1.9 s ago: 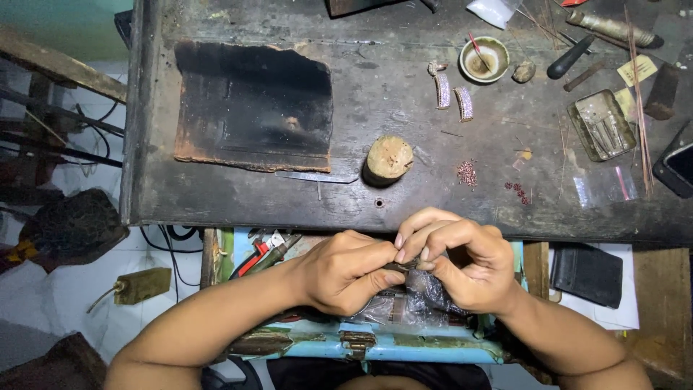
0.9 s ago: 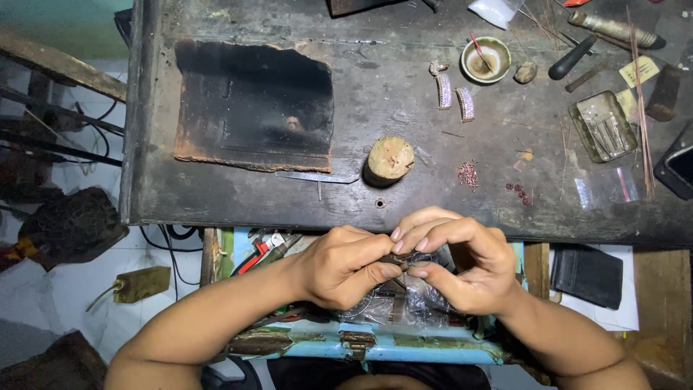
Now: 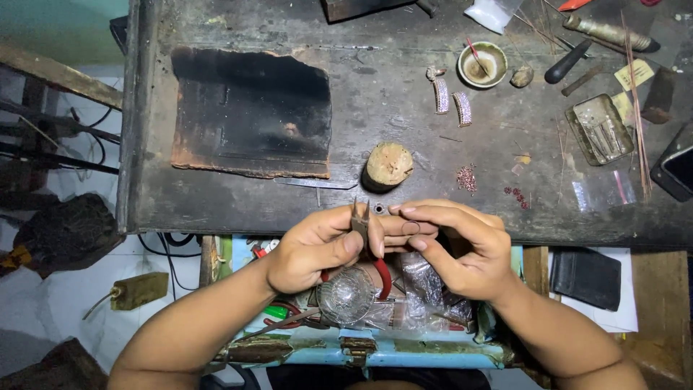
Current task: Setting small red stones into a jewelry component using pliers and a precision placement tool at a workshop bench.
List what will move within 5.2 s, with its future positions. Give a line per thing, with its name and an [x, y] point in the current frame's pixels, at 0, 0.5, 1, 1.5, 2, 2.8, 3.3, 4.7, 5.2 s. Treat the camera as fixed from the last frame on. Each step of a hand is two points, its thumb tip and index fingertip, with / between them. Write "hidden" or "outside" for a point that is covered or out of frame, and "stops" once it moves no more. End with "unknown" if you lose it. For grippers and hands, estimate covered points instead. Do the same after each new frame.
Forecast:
red-handled pliers: [361, 241] [362, 242] [363, 245] [364, 246] [363, 243] [364, 246] [365, 246] [360, 246] [393, 256]
small wire ring: [410, 229] [413, 233] [410, 238] [410, 242] [405, 244] [408, 240] [410, 242] [410, 244] [426, 250]
left hand: [360, 237]/[382, 253] [365, 236]/[389, 252] [366, 243]/[385, 263] [363, 245]/[383, 265] [365, 241]/[385, 264] [361, 242]/[378, 263] [361, 240]/[377, 263] [360, 243]/[378, 266] [397, 262]/[408, 266]
right hand: [409, 235]/[407, 214] [405, 249]/[426, 217] [410, 242]/[413, 224] [407, 246]/[411, 230] [404, 249]/[414, 227] [406, 248]/[417, 227] [401, 250]/[410, 229] [404, 251]/[413, 234] [415, 257]/[425, 243]

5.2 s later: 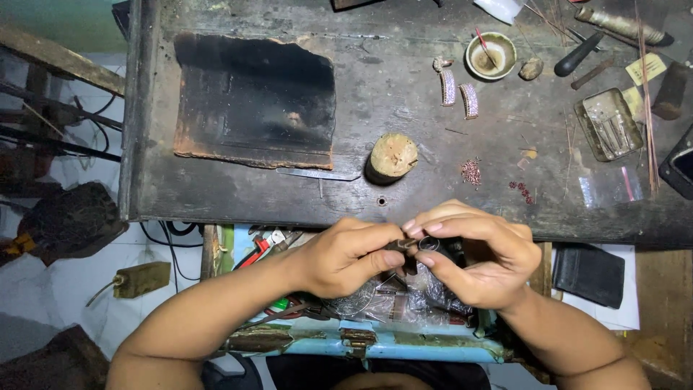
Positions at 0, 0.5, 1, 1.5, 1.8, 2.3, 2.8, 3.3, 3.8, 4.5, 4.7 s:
red-handled pliers: [394, 248] [393, 250] [389, 254] [394, 265] stops
small wire ring: [428, 243] [423, 245] [421, 254] stops
left hand: [399, 254]/[409, 259] [400, 255]/[398, 268] [395, 260]/[391, 274] [399, 270]/[390, 280] [398, 269]/[390, 281] [399, 270]/[390, 284] [399, 273]/[387, 279] [399, 274]/[389, 279] [397, 270]/[385, 279] stops
right hand: [416, 250]/[427, 235] [414, 251]/[421, 239] [412, 253]/[418, 241] [416, 258]/[421, 257] [417, 257]/[422, 260] stops

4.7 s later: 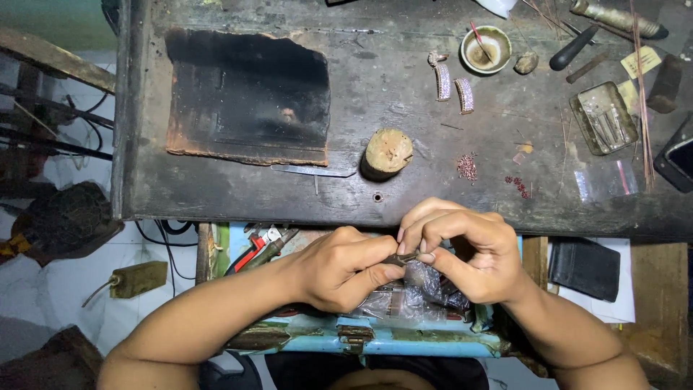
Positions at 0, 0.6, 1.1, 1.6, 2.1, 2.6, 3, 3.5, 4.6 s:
red-handled pliers: [392, 260] [385, 252] [365, 231] [359, 225] stops
small wire ring: [416, 255] [416, 248] [415, 224] [410, 222] [411, 226] [412, 228] [411, 229] [410, 231] [408, 236]
left hand: [397, 264]/[378, 274] [388, 254]/[383, 265] [379, 230]/[396, 250] [372, 221]/[394, 242] [374, 222]/[396, 244] [377, 223]/[399, 246] [377, 222]/[399, 247] [375, 224]/[397, 249] [368, 221]/[385, 248]
right hand: [415, 250]/[422, 256] [410, 260]/[417, 233] [407, 232]/[421, 213] [405, 231]/[414, 204] [400, 233]/[410, 213] [401, 236]/[410, 219] [399, 238]/[413, 217] [401, 239]/[415, 219] [400, 242]/[415, 226]

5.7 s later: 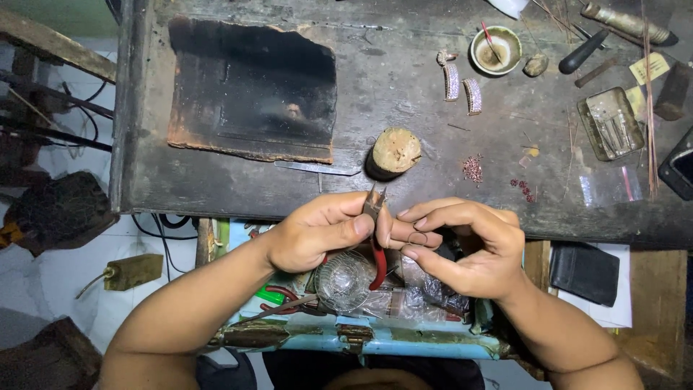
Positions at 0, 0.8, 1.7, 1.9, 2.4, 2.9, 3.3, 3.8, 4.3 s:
red-handled pliers: [368, 225] [395, 240] [398, 246] [398, 246] [398, 259] [400, 265] stops
small wire ring: [417, 238] [435, 238] [430, 242] [429, 243] [421, 255] [424, 261] stops
left hand: [379, 220]/[402, 247] [399, 243]/[401, 257] [404, 253]/[399, 263] [403, 252]/[396, 265] [401, 265]/[381, 277] [401, 270]/[394, 277] [404, 271]/[388, 278] [406, 270]/[380, 276] [404, 270]/[381, 278]
right hand: [405, 244]/[421, 228] [414, 244]/[434, 230] [412, 250]/[433, 238] [412, 249]/[432, 238] [421, 251]/[429, 250] [423, 259]/[428, 261] stops

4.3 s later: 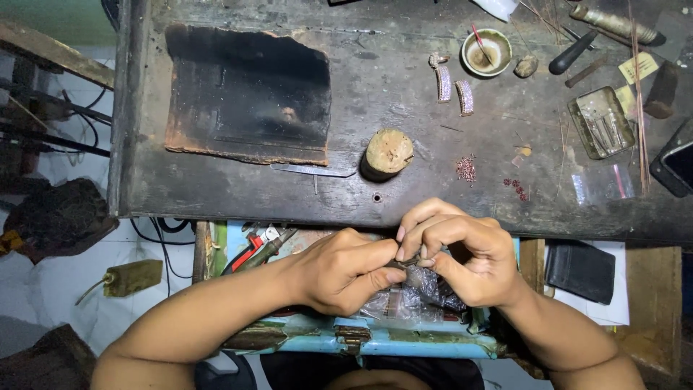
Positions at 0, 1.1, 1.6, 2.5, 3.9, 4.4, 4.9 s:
red-handled pliers: [394, 264] [390, 258] [390, 251] [363, 227] [359, 218] stops
small wire ring: [418, 260] [413, 253] [421, 251] [409, 229] [409, 226] [409, 232] [409, 236]
left hand: [397, 269]/[375, 277] [393, 262]/[380, 271] [396, 256]/[386, 262] [365, 219]/[382, 244] [355, 205]/[377, 227] [351, 212]/[371, 236] [354, 214]/[373, 240]
right hand: [420, 257]/[423, 260] [409, 258]/[422, 241] [410, 260]/[422, 243] [402, 235]/[406, 217] [402, 233]/[412, 210] [400, 240]/[417, 220] [396, 244]/[406, 227]

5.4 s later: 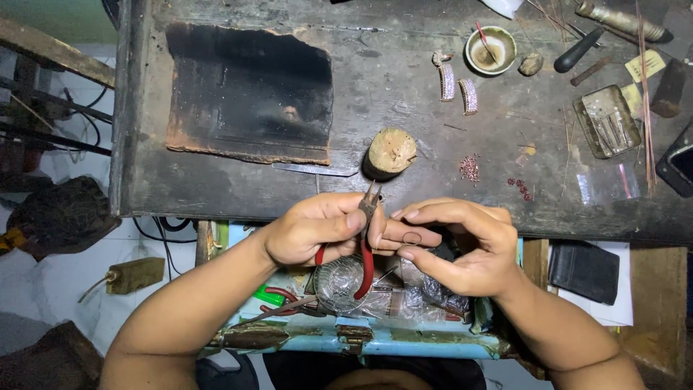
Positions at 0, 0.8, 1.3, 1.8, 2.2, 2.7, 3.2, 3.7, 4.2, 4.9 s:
red-handled pliers: [363, 222] [365, 226] [364, 224] [363, 222] [363, 223] [363, 223] [337, 220] [282, 269] stops
small wire ring: [412, 238] [412, 238] [410, 238] [409, 238] [411, 238] [410, 239] [447, 200] hidden hidden hidden
metal tweezers: [315, 169] [315, 169] [315, 169] [315, 169] [315, 169] [315, 169] [315, 169] [315, 169] [320, 170] [309, 193]
left hand: [359, 214]/[379, 240] [358, 217]/[377, 244] [356, 215]/[377, 241] [355, 214]/[373, 239] [358, 215]/[377, 240] [359, 215]/[376, 239] [353, 226]/[380, 221] [287, 278]/[292, 263] [294, 177]/[293, 172] [277, 204]/[280, 204]
right hand: [399, 245]/[412, 222] [397, 253]/[421, 227] [394, 249]/[415, 226] [395, 246]/[409, 221] [397, 245]/[416, 228] [396, 247]/[414, 225] [432, 207]/[449, 189] [449, 209]/[454, 193] [444, 218]/[444, 198] [452, 207]/[452, 185]

